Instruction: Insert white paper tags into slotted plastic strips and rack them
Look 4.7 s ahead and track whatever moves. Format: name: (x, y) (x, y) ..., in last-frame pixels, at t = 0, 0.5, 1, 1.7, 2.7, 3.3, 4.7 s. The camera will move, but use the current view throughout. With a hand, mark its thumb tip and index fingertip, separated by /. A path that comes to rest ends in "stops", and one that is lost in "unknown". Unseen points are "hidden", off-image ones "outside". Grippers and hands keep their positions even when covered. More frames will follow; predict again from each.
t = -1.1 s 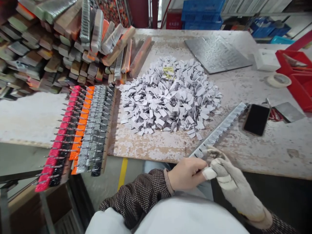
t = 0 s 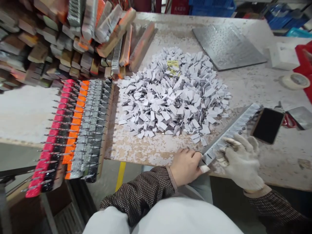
light gray slotted strip: (229, 135) (231, 144) (231, 144) (231, 144) (226, 130) (227, 129) (231, 142)
white paper tag: hidden (201, 139) (218, 177) (223, 184) hidden hidden hidden
left hand: (207, 168)/(198, 159) (193, 141)/(196, 142) (224, 189)/(198, 185) (220, 190)/(203, 192) (207, 175)/(197, 162) (206, 173)/(197, 163) (201, 174)/(196, 159)
right hand: (216, 150)/(221, 152) (223, 157)/(230, 155) (223, 174)/(219, 173) (222, 179)/(215, 172) (214, 155)/(216, 159) (212, 151)/(215, 157) (217, 162)/(219, 162)

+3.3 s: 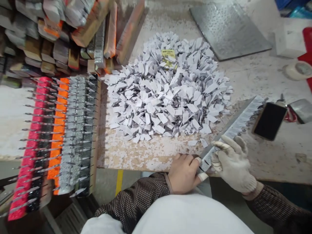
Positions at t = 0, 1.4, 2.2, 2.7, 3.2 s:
light gray slotted strip: (231, 133) (236, 148) (238, 143) (245, 144) (245, 144)
left hand: (207, 176)/(197, 164) (202, 177)/(197, 162) (202, 165)/(198, 158) (201, 145)/(204, 147) (213, 191)/(215, 180)
right hand: (213, 153)/(216, 159) (219, 166)/(221, 165) (219, 161)/(226, 160) (243, 180)/(242, 179) (225, 181)/(219, 175)

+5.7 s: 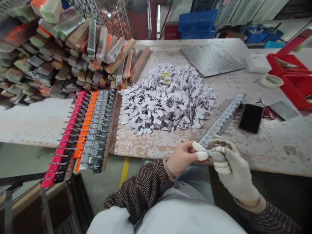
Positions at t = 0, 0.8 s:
left hand: (211, 156)/(202, 154) (200, 164)/(192, 157)
right hand: (222, 149)/(214, 141) (203, 152)/(205, 154)

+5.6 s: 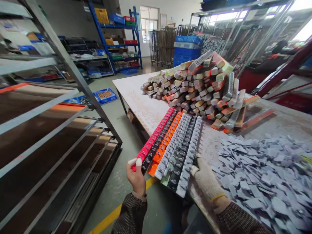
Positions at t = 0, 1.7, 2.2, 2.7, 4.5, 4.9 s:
light gray slotted strip: (191, 153) (215, 151) stops
dark gray and orange slotted strip: (253, 121) (253, 121) (269, 120) outside hidden hidden
pink slotted strip: (155, 136) (161, 126) stops
left hand: (138, 160)/(136, 162) (271, 124)/(263, 118) (275, 132)/(268, 126) (309, 157)/(307, 144) unknown

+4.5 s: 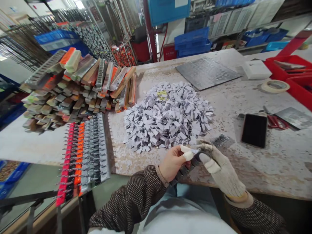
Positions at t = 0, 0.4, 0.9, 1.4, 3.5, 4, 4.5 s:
white paper tag: (195, 151) (199, 160) (211, 171) (227, 142) hidden hidden hidden
white paper tag: hidden hidden hidden hidden (209, 160) (212, 168) hidden
left hand: (198, 157)/(190, 157) (204, 166)/(191, 171) (212, 175)/(194, 178) (198, 171)/(196, 154) (214, 164)/(196, 168) (216, 172)/(196, 175) (201, 174)/(196, 156)
right hand: (199, 153)/(196, 148) (202, 154)/(202, 158) unknown

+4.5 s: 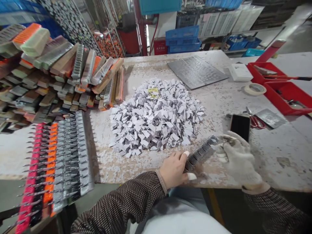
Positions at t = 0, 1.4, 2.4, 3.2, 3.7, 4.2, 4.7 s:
dark gray and orange slotted strip: (186, 166) (184, 176) (185, 176) (185, 176) (188, 172) (186, 173) (182, 176)
white paper tag: hidden hidden (206, 154) (210, 180) (210, 153) hidden hidden
left hand: (194, 176)/(189, 157) (189, 165)/(187, 155) (211, 164)/(192, 168) (214, 190)/(193, 189) (198, 179)/(192, 159) (198, 178)/(193, 160) (201, 138)/(200, 140)

